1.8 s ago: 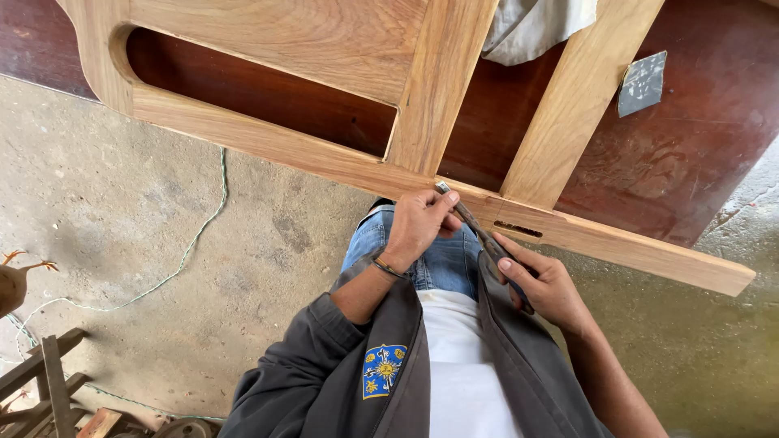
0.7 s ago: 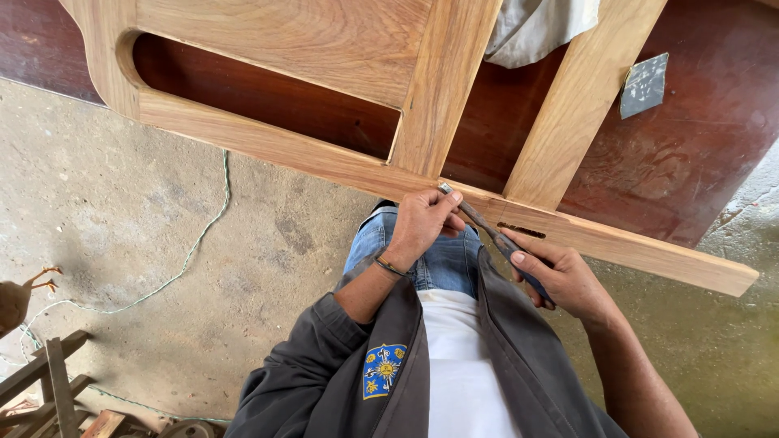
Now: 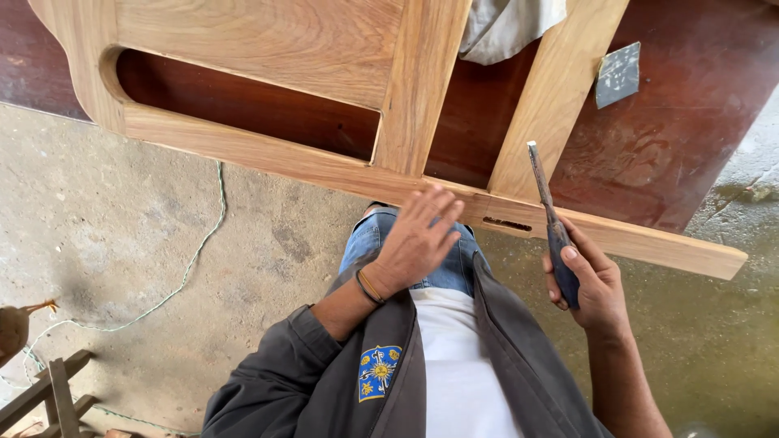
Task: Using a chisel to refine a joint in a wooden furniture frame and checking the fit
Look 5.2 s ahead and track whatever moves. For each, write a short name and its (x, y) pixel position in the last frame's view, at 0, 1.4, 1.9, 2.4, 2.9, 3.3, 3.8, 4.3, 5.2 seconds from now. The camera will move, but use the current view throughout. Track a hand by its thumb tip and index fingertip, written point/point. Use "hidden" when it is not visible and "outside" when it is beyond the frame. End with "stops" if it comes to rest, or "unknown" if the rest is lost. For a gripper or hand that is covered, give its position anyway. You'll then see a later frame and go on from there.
blue-handled chisel: (554, 224) (440, 253) (436, 290) (583, 195) (573, 161) (574, 157) (570, 163) (559, 179) (585, 266)
left hand: (459, 233)/(464, 203) (442, 210)/(455, 194) (446, 252)/(444, 248) (499, 189)/(497, 189) (498, 176)/(495, 181) (496, 176)/(498, 182) (497, 175)/(491, 180) (480, 179)/(482, 182) (413, 214)/(450, 179)
right hand: (568, 250)/(562, 217) (427, 275)/(444, 260) (457, 340)/(440, 288) (658, 179)/(616, 185) (649, 117)/(627, 133) (650, 105)/(626, 128) (649, 124)/(624, 142) (636, 152)/(599, 166) (580, 312)/(605, 303)

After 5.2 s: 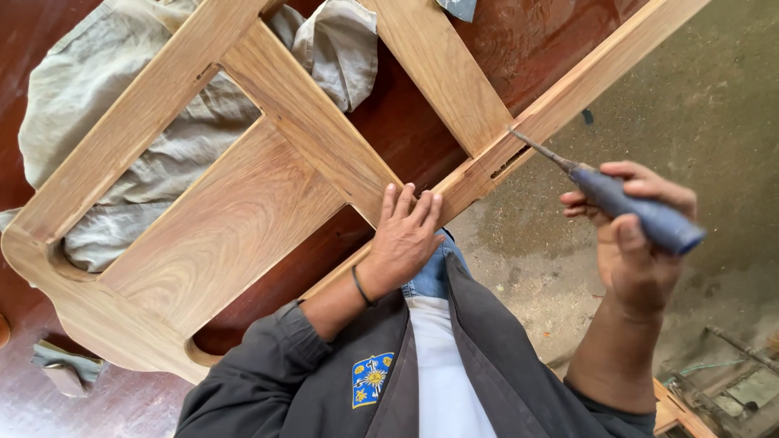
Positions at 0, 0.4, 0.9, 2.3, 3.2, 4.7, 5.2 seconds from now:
blue-handled chisel: (590, 183) (524, 240) (457, 263) (433, 248) (432, 247) (503, 15) (470, 41)
left hand: (445, 241)/(439, 195) (450, 227)/(441, 193) (443, 218)/(439, 197) (453, 204)/(453, 182) (453, 203)/(451, 182) (458, 227)/(441, 204) (56, 392)/(42, 393)
right hand: (624, 224)/(637, 191) (555, 300)/(543, 272) (462, 272)/(458, 260) (430, 253)/(444, 231) (429, 249)/(443, 228) (499, 27)/(498, 12) (455, 32)/(467, 41)

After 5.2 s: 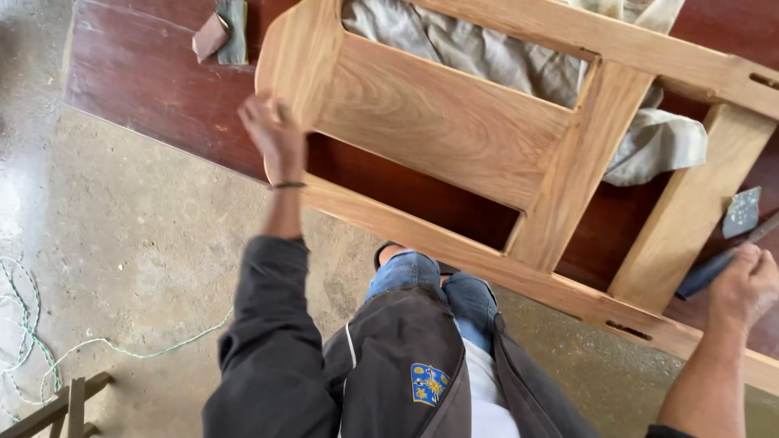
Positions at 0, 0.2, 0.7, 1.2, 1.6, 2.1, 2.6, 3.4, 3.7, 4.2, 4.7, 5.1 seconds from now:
blue-handled chisel: (730, 255) (743, 275) outside stops
folded reddish-brown sandpaper: (209, 38) (209, 38) (202, 89) (592, 337) hidden hidden hidden hidden hidden (633, 327) stops
left hand: (280, 102)/(275, 92) (233, 92)/(221, 78) (202, 93)/(202, 94) (593, 344)/(592, 342) (603, 407)/(598, 392) (539, 326)/(534, 285) (529, 321)/(531, 286) (526, 321)/(526, 286) (541, 354)/(555, 331) (512, 403)/(494, 402) outside/(476, 435) (576, 392)/(571, 392)

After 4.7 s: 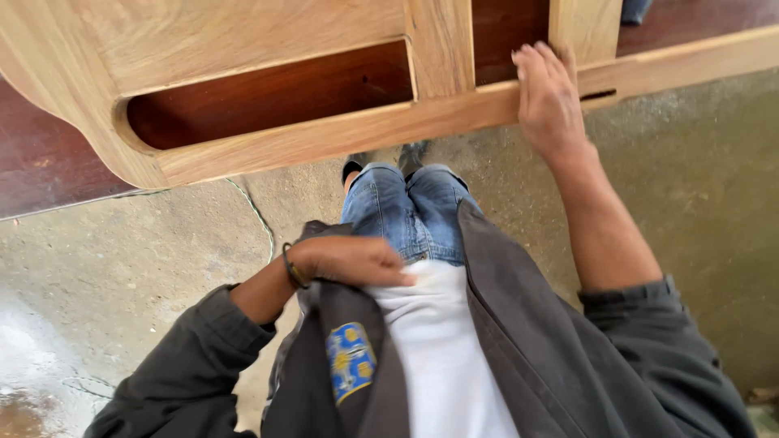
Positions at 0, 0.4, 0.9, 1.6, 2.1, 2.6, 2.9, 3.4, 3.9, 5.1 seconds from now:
folded reddish-brown sandpaper: (515, 83) (517, 83) (519, 84) (487, 94) hidden hidden hidden hidden (491, 93) hidden
left hand: (415, 276)/(383, 281) (498, 190)/(497, 193) (346, 196)/(343, 182) (392, 105)/(350, 69) (399, 114)/(356, 77) (399, 112)/(356, 78) (399, 111)/(357, 80) (398, 106)/(356, 79) (397, 101)/(354, 76) (403, 107)/(358, 77)
right hand: (524, 71)/(515, 56) (525, 71)/(518, 54) (523, 101)/(514, 80) (492, 105)/(487, 78) (479, 98)/(481, 79) (477, 95)/(479, 71) (543, 111)/(532, 85) (508, 89)/(500, 85) (495, 98)/(490, 93) (519, 92)/(512, 75)

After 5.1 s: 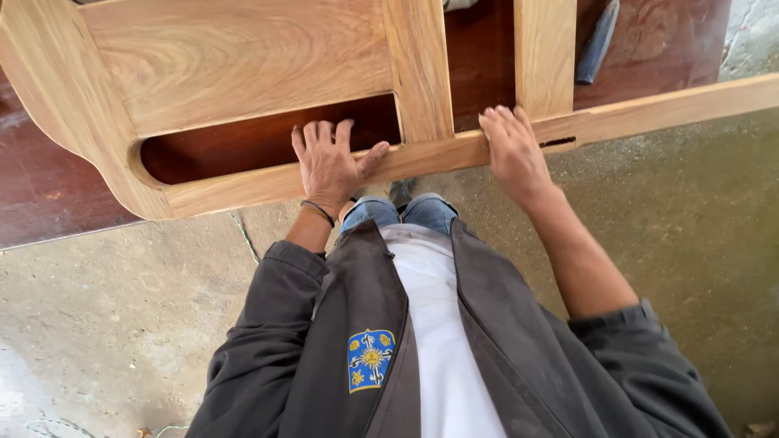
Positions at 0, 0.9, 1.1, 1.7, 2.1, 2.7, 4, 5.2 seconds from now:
left hand: (388, 150)/(349, 125) (520, 217)/(518, 170) (476, 209)/(476, 179) (416, 183)/(387, 123) (414, 182)/(384, 125) (415, 182)/(382, 128) (421, 187)/(388, 126) (420, 180)/(410, 148)
right hand: (488, 137)/(482, 122) (563, 158)/(552, 139) (518, 160)/(513, 134) (495, 153)/(485, 128) (494, 147)/(483, 122) (507, 168)/(494, 146) (474, 179)/(460, 153) (468, 162)/(457, 135)

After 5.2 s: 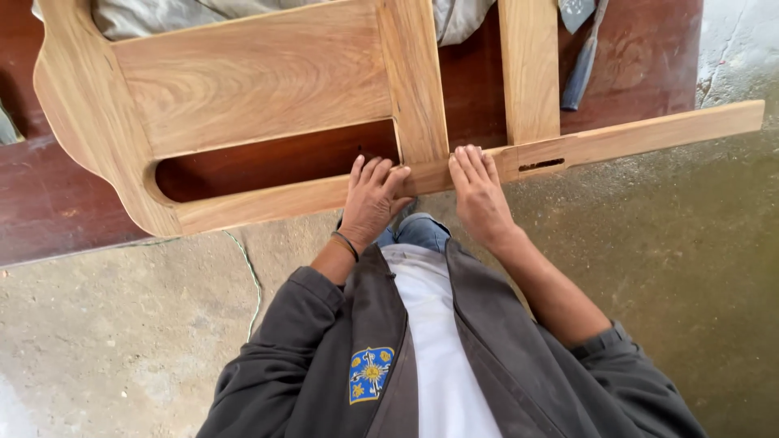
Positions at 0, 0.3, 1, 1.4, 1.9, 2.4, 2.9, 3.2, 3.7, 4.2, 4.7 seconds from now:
left hand: (415, 196)/(405, 165) (412, 196)/(405, 164) (409, 197)/(400, 166) (410, 196)/(392, 164) (418, 196)/(398, 162) (433, 191)/(418, 171) (429, 197)/(403, 164) (439, 195)/(418, 142) (432, 194)/(417, 148) (423, 197)/(394, 144) (427, 198)/(396, 145)
right hand: (460, 179)/(450, 153) (476, 186)/(457, 166) (462, 179)/(452, 151) (461, 172)/(452, 145) (479, 190)/(463, 170) (457, 162)/(452, 146) (462, 165)/(452, 153) (488, 194)/(468, 179) (471, 167)/(462, 142) (460, 172)/(454, 144) (463, 176)/(457, 149)

